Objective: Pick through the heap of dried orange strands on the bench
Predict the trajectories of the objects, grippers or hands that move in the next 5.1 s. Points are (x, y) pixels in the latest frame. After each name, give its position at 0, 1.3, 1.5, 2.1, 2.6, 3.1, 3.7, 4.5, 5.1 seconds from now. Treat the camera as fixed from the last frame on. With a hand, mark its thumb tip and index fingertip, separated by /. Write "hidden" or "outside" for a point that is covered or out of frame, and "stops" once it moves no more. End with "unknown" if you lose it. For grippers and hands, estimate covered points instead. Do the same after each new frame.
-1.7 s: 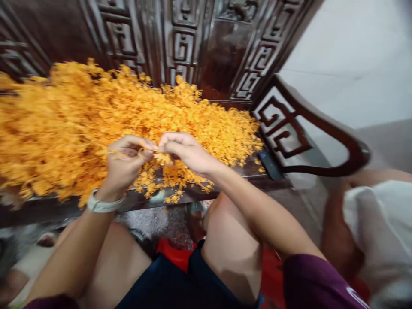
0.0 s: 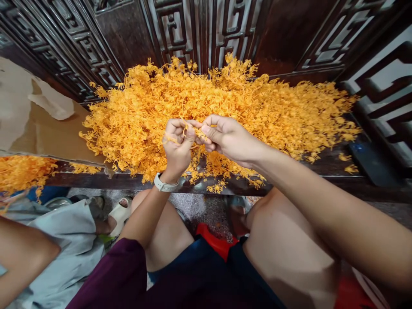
branching dried orange sprig: (192, 135) (184, 131) (184, 129) (198, 118) (193, 124) (189, 132) (200, 129) (200, 132) (193, 134)
left hand: (195, 128)/(190, 128) (150, 109)/(167, 115) (146, 109)/(169, 113) (196, 125)/(194, 121) (181, 116)/(177, 112) (169, 110)/(180, 120) (192, 121)/(190, 130) (194, 131)/(196, 134) (188, 126)/(195, 132)
right hand: (197, 126)/(206, 134) (199, 143)/(203, 134) (200, 139)/(204, 137) (207, 98)/(220, 108) (202, 110)/(217, 113) (201, 126)/(215, 123) (213, 125)/(223, 117) (205, 120)/(210, 126) (201, 127)/(210, 119)

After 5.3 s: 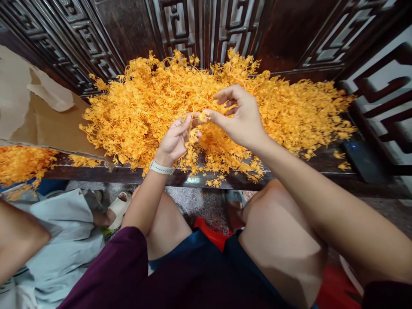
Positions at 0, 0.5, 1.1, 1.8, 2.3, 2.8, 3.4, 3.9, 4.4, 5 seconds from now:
branching dried orange sprig: (196, 125) (195, 123) (193, 121) (190, 123) (192, 129) (187, 128) (181, 118) (189, 124) (213, 121) (200, 124)
left hand: (191, 115)/(198, 117) (192, 113)/(199, 114) (197, 117)/(194, 114) (193, 116)/(186, 115) (193, 123)/(191, 120) (175, 114)/(173, 109) (171, 110)/(170, 108) (191, 118)/(187, 110) (214, 141)/(210, 110) (210, 132)/(210, 107)
right hand: (206, 113)/(216, 102) (210, 109)/(212, 106) (199, 124)/(207, 121) (199, 127)/(199, 126) (195, 135)/(199, 131) (196, 135)/(202, 129) (226, 95)/(232, 90) (212, 118)/(214, 120) (210, 128)/(213, 119) (205, 125)/(207, 112)

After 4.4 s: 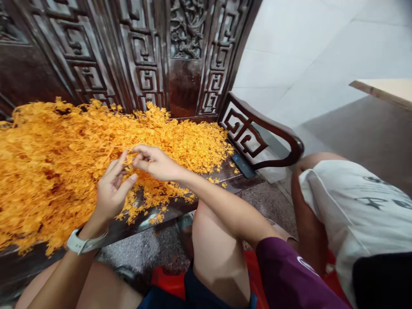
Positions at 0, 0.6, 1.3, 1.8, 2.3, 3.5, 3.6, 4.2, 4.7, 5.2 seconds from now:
branching dried orange sprig: (129, 160) (116, 165) (105, 174) (91, 189) (99, 181) (90, 188) (89, 176) (111, 177) (111, 177) (85, 188)
left hand: (136, 177)/(126, 150) (128, 171)/(124, 149) (122, 164)/(123, 169) (113, 173)/(118, 177) (114, 168)/(111, 176) (91, 166)/(101, 171) (85, 157)/(97, 160) (114, 169)/(119, 164) (127, 172)/(128, 172) (115, 186)/(121, 191)
right hand: (124, 168)/(129, 158) (118, 167)/(122, 153) (114, 159)/(128, 158) (105, 171)/(122, 165) (109, 164)/(124, 162) (106, 182)/(126, 169) (134, 149)/(143, 145) (106, 171)/(123, 171) (117, 164)/(128, 153) (111, 180)/(120, 169)

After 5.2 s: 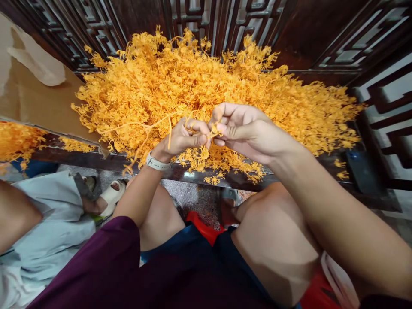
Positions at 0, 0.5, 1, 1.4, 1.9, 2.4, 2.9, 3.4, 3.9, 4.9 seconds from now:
branching dried orange sprig: (183, 131) (178, 107) (177, 115) (190, 120) (183, 140) (196, 121) (192, 119) (191, 121) (159, 106) (185, 114)
left hand: (208, 139)/(206, 147) (182, 93)/(188, 92) (198, 100)/(200, 101) (204, 105)/(203, 112) (215, 114)/(211, 114) (200, 106)/(205, 110) (202, 116)/(204, 117) (202, 121)/(198, 108) (174, 104)/(171, 98) (188, 99)/(191, 96)
right hand: (214, 130)/(222, 120) (295, 51)/(286, 68) (220, 106)/(229, 107) (219, 103)/(227, 111) (209, 117)/(223, 128) (211, 118)/(220, 123) (210, 121)/(221, 122) (210, 128)/(220, 127) (228, 143)/(231, 143) (290, 53)/(271, 71)

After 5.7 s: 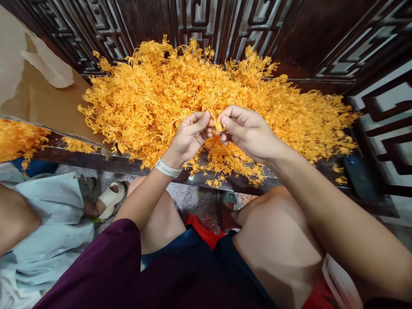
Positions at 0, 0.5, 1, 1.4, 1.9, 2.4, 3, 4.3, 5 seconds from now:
branching dried orange sprig: (206, 126) (206, 131) (206, 128) (198, 125) (204, 130) (199, 128) (203, 125) (198, 142) (198, 147)
left hand: (209, 110)/(207, 115) (214, 125)/(205, 127) (210, 120)/(207, 123) (205, 117)/(201, 117) (211, 121)/(205, 123) (206, 118)/(201, 119) (217, 114)/(212, 118) (220, 142)/(202, 141) (225, 130)/(215, 134)
right hand: (218, 120)/(222, 126) (220, 132)/(224, 139) (222, 127)/(225, 136) (210, 130)/(218, 138) (217, 134)/(224, 142) (219, 137)/(227, 143) (275, 80)/(268, 98) (234, 135)/(233, 137) (260, 89)/(255, 100)

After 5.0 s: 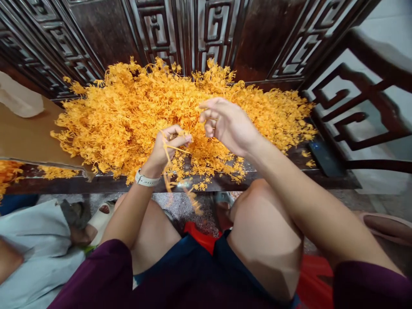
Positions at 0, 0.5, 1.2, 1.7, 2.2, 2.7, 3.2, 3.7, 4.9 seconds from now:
branching dried orange sprig: (171, 154) (169, 154) (153, 162) (148, 153) (169, 139) (188, 153) (173, 158) (184, 127) (163, 162)
left hand: (192, 136)/(185, 140) (191, 137)/(187, 140) (167, 143)/(167, 153) (174, 121)/(176, 127) unknown
right hand: (206, 98)/(209, 107) (186, 129)/(194, 134) (189, 140)/(196, 141) (229, 76)/(216, 98) (177, 150)/(184, 147) (182, 131)/(192, 133) (175, 137)/(194, 145) (184, 116)/(199, 124) (223, 95)/(218, 99)

